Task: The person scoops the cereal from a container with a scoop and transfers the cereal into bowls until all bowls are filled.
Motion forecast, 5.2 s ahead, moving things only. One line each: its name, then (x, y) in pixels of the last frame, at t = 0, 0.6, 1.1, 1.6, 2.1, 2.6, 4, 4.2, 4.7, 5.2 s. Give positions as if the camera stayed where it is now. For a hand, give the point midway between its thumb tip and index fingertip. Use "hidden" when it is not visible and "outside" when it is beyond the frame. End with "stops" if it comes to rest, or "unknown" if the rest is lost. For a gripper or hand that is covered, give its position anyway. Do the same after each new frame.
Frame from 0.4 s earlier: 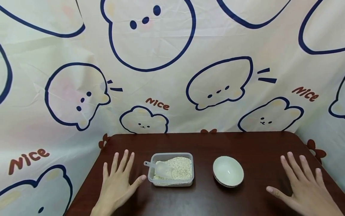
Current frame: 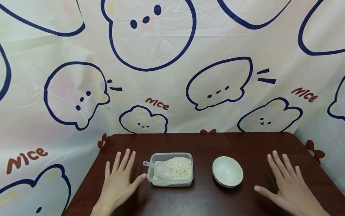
translucent plastic scoop: (159, 168) (159, 168) (159, 168) (159, 168) (159, 168) (159, 168) (157, 164) (158, 162) (163, 161) (168, 161)
left hand: (137, 162) (141, 160) (145, 160) (148, 162) (151, 166) (152, 169) (148, 164) (149, 162) (157, 161) (162, 162)
right hand: (259, 169) (236, 170) (210, 170) (191, 175) (186, 173) stops

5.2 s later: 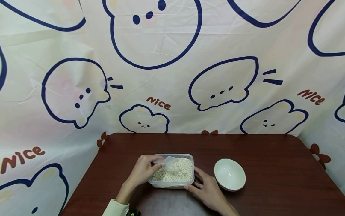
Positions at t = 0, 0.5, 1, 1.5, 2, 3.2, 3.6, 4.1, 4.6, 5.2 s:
translucent plastic scoop: (168, 163) (171, 164) (171, 164) (168, 162) (163, 161) (169, 158) (181, 158) (195, 160) (204, 161) (211, 162)
left hand: (162, 163) (164, 165) (162, 164) (159, 163) (155, 162) (159, 159) (171, 159) (185, 160) (196, 161) (202, 161)
right hand: (184, 175) (184, 175) (184, 175) (184, 175) (184, 175) (199, 173) (217, 171) (237, 170) (238, 173) (233, 176)

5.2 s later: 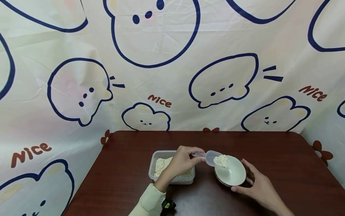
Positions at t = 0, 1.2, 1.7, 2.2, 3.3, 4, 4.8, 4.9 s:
translucent plastic scoop: (211, 158) (217, 161) (214, 159) (211, 157) (171, 150) (158, 155) (159, 161) (159, 161)
left hand: (202, 158) (209, 159) (206, 157) (202, 156) (162, 152) (148, 156) (149, 161) (150, 162)
right hand: (233, 172) (232, 175) (232, 174) (233, 174) (215, 165) (190, 172) (187, 170) (187, 170)

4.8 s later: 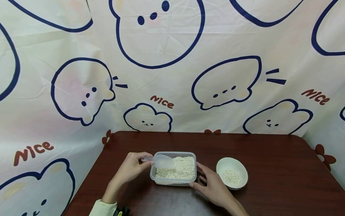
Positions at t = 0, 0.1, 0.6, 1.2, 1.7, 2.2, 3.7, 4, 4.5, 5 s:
translucent plastic scoop: (160, 161) (161, 162) (167, 165) (173, 165) (175, 163) (175, 164) (172, 161) (170, 160) (168, 158) (176, 155)
left hand: (151, 162) (152, 162) (159, 165) (166, 165) (168, 165) (168, 165) (163, 162) (162, 161) (160, 159) (166, 156)
right hand: (189, 172) (188, 171) (188, 171) (188, 171) (187, 171) (188, 172) (188, 171) (188, 171) (192, 169) (209, 162)

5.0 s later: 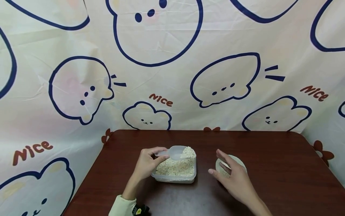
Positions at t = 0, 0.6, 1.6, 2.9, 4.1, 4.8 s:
translucent plastic scoop: (175, 153) (196, 154) (217, 159) (218, 159) (181, 148) (164, 150)
left hand: (165, 154) (188, 155) (209, 157) (209, 157) (171, 149) (154, 151)
right hand: (209, 160) (233, 162) (235, 174) (237, 175) (231, 167) (212, 168)

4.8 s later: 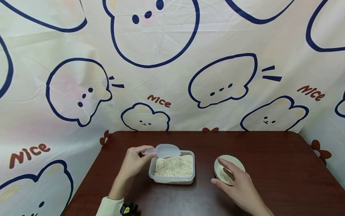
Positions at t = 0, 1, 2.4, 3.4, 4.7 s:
translucent plastic scoop: (163, 151) (157, 157) (174, 162) (166, 159) (174, 153)
left hand: (152, 152) (148, 159) (167, 163) (158, 160) (164, 154)
right hand: (210, 168) (189, 173) (185, 172) (186, 171) (207, 169)

